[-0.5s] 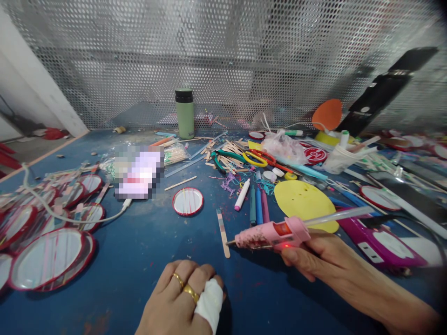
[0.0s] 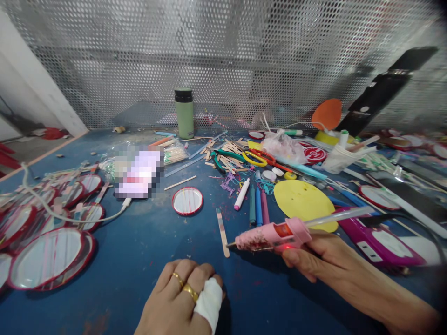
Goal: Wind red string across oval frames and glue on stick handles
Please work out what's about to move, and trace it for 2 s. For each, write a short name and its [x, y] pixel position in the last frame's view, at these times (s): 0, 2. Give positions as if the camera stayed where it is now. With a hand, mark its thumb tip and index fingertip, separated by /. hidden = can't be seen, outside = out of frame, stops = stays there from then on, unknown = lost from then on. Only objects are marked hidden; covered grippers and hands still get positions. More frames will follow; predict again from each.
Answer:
left hand: [209, 281]/[217, 278] [165, 212]/[170, 219]

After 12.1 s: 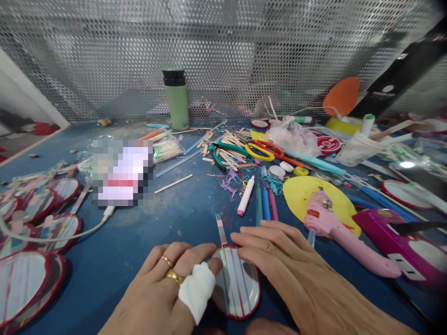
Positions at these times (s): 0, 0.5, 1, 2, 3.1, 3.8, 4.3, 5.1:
left hand: [211, 288]/[222, 262] [221, 304]/[224, 258] [224, 303]/[225, 256] [222, 302]/[226, 257] [219, 302]/[226, 255] [221, 300]/[229, 255] [223, 304]/[228, 254] [219, 296]/[226, 259]
right hand: [244, 311]/[233, 259] [242, 303]/[231, 256] [243, 300]/[232, 257] [244, 299]/[231, 258] [241, 304]/[229, 259] [242, 308]/[230, 259] [241, 303]/[230, 257] [244, 304]/[231, 256]

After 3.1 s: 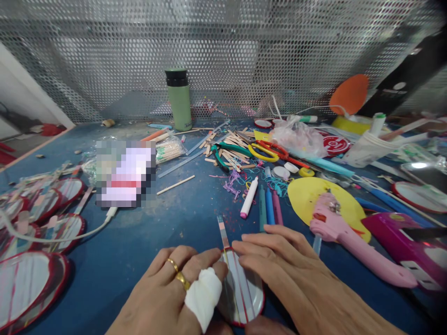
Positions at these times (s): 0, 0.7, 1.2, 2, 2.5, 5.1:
left hand: [222, 308]/[229, 259] [224, 305]/[231, 259] [226, 310]/[231, 258] [221, 302]/[228, 263] [225, 305]/[227, 264] [212, 296]/[227, 266]

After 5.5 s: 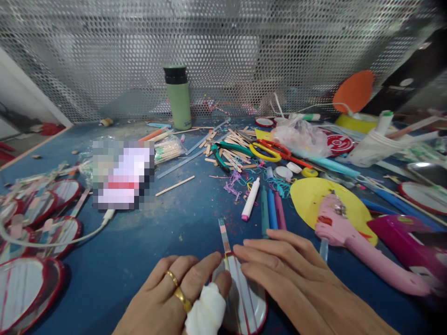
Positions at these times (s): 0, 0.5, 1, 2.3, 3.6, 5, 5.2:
red-rimmed oval frame: [242, 294] [242, 295] [241, 294] [241, 297] [237, 285] stops
green-handled cutting pliers: [227, 152] [227, 152] [227, 152] [227, 152] [227, 154] [236, 120] [235, 104]
left hand: [213, 305]/[229, 269] [214, 307]/[229, 271] [219, 305]/[228, 268] [226, 315]/[221, 276] [206, 321]/outside [214, 237]/[213, 236] [203, 197]/[194, 166]
right hand: [253, 286]/[234, 268] [248, 323]/[235, 269] [249, 319]/[236, 272] [246, 323]/[234, 272] [252, 156]/[254, 164] [250, 99]/[244, 124] [281, 94]/[272, 133]

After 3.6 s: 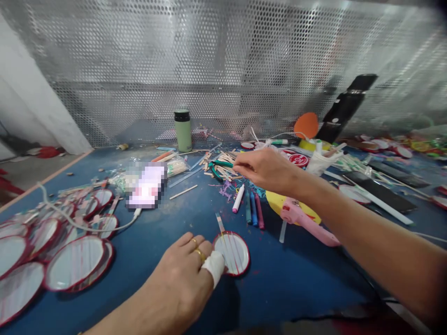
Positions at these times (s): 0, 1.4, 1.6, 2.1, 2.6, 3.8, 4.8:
green-handled cutting pliers: [221, 167] [225, 146] [224, 141] [214, 168] [237, 153] [244, 177] [235, 190]
thin wooden stick: [184, 192] [184, 192] hidden hidden hidden [197, 177] [202, 172]
left hand: [214, 262]/[211, 273] [215, 215]/[214, 217] [208, 189]/[201, 174] [214, 176]/[214, 173] [230, 165]/[231, 156] [183, 188]/[187, 189] [196, 184]/[192, 182]
right hand: [235, 167]/[238, 172] [232, 135]/[230, 148] [242, 139]/[242, 154] [239, 183]/[235, 196] [261, 168]/[235, 155] [247, 185]/[235, 180] [244, 206]/[222, 193]

